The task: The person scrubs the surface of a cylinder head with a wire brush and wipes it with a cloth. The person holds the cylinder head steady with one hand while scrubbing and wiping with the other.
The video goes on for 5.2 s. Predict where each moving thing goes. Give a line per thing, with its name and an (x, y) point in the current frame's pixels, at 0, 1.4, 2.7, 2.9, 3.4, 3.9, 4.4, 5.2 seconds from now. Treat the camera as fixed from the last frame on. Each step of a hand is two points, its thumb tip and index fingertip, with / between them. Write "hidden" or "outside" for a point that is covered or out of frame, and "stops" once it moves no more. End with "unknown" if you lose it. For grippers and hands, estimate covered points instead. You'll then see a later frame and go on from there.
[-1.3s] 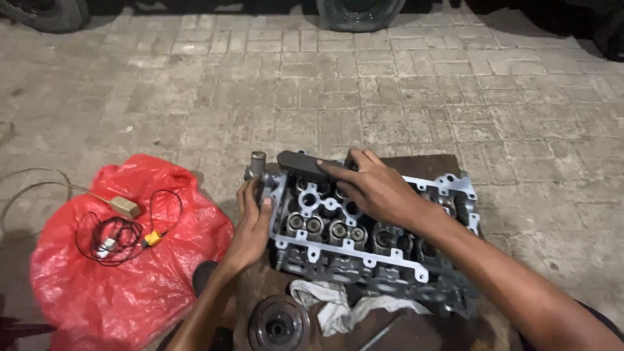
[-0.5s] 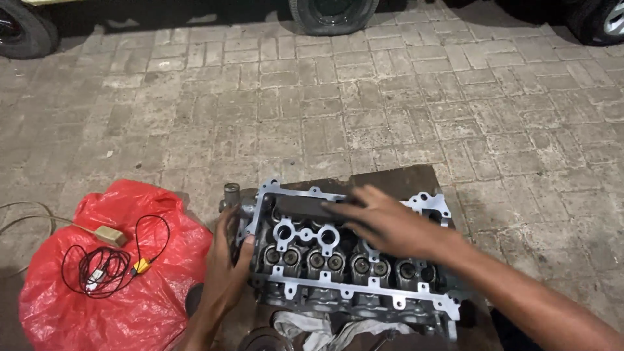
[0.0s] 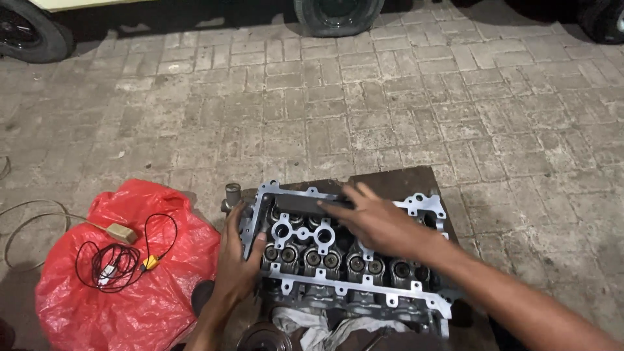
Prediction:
dark wire brush: (318, 205) (353, 212) (337, 203) (344, 213) (320, 203) (335, 211) (370, 222) (376, 203)
right hand: (343, 221)/(317, 205) (383, 229)/(356, 211) (365, 225)/(346, 212) (373, 228)/(354, 215) (341, 222)/(324, 207) (363, 231)/(341, 218) (383, 230)/(396, 215) (386, 215)/(398, 211)

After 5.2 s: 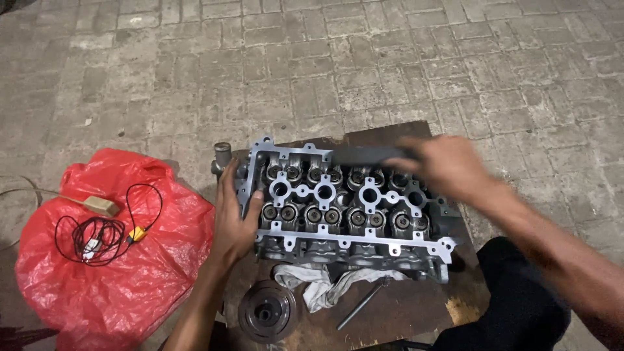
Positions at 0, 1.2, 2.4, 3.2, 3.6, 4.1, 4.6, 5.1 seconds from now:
dark wire brush: (376, 156) (395, 173) (362, 171) (408, 157) (403, 171) (444, 168) (442, 175) (436, 172)
left hand: (258, 192)/(236, 162) (258, 197)/(236, 164) (262, 194)/(235, 160) (257, 194)/(233, 159) (261, 194)/(231, 156) (260, 192)/(224, 155) stops
right hand: (387, 167)/(398, 163) (410, 185)/(422, 173) (383, 181)/(396, 173) (424, 186)/(410, 161) (428, 189)/(402, 171) (467, 186)/(445, 162) (469, 191)/(438, 170) (463, 188)/(434, 166)

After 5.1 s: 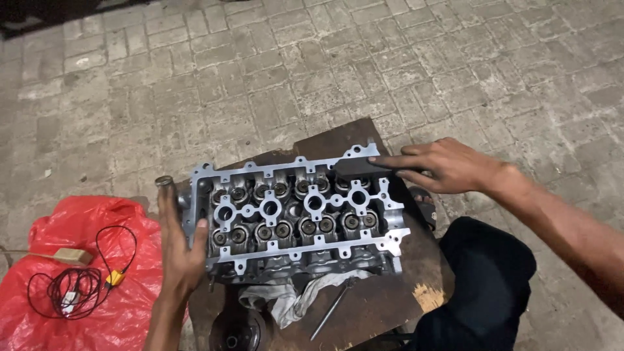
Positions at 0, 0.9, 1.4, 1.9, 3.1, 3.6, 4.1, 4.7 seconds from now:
dark wire brush: (374, 167) (432, 153) (380, 163) (430, 160) (397, 212) (378, 215) (380, 218) (387, 211)
left hand: (200, 220)/(165, 187) (202, 220)/(165, 189) (200, 220)/(166, 187) (201, 219)/(170, 189) (201, 217)/(178, 188) (201, 216)/(178, 187) (199, 218)/(172, 190) (201, 219)/(173, 190)
right hand: (401, 178)/(373, 161) (452, 169)/(430, 141) (402, 172)/(376, 153) (454, 177)/(434, 147) (426, 224)/(406, 220) (404, 230)/(380, 218) (405, 232)/(375, 223) (417, 227)/(392, 214)

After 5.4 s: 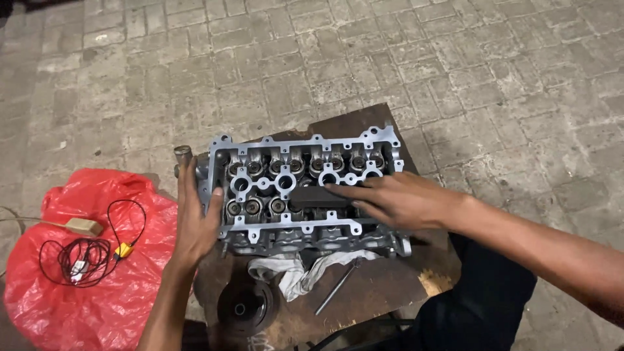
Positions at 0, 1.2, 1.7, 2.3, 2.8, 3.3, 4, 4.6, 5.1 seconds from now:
dark wire brush: (331, 197) (330, 206) (319, 179) (300, 199) (283, 204) (315, 199) (373, 152) (261, 201) (242, 202)
left hand: (220, 188)/(194, 160) (218, 188)/(189, 159) (220, 186)/(192, 157) (221, 187)/(194, 157) (221, 184)/(193, 156) (218, 186)/(190, 157) (211, 186)/(186, 156) (144, 190)/(181, 155) (148, 191)/(177, 151)
right hand: (360, 205)/(333, 194) (358, 214)/(331, 203) (344, 197)/(320, 179) (327, 211)/(305, 200) (309, 217)/(280, 203) (342, 216)/(318, 201) (386, 171)/(369, 155) (288, 210)/(266, 200) (267, 211)/(243, 198)

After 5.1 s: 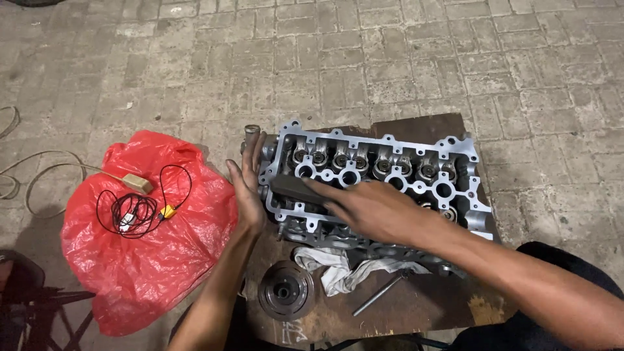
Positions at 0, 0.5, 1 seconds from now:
dark wire brush: (310, 192) (312, 198) (416, 153)
right hand: (335, 206)/(311, 188) (331, 214)/(307, 193) (429, 183)/(423, 163)

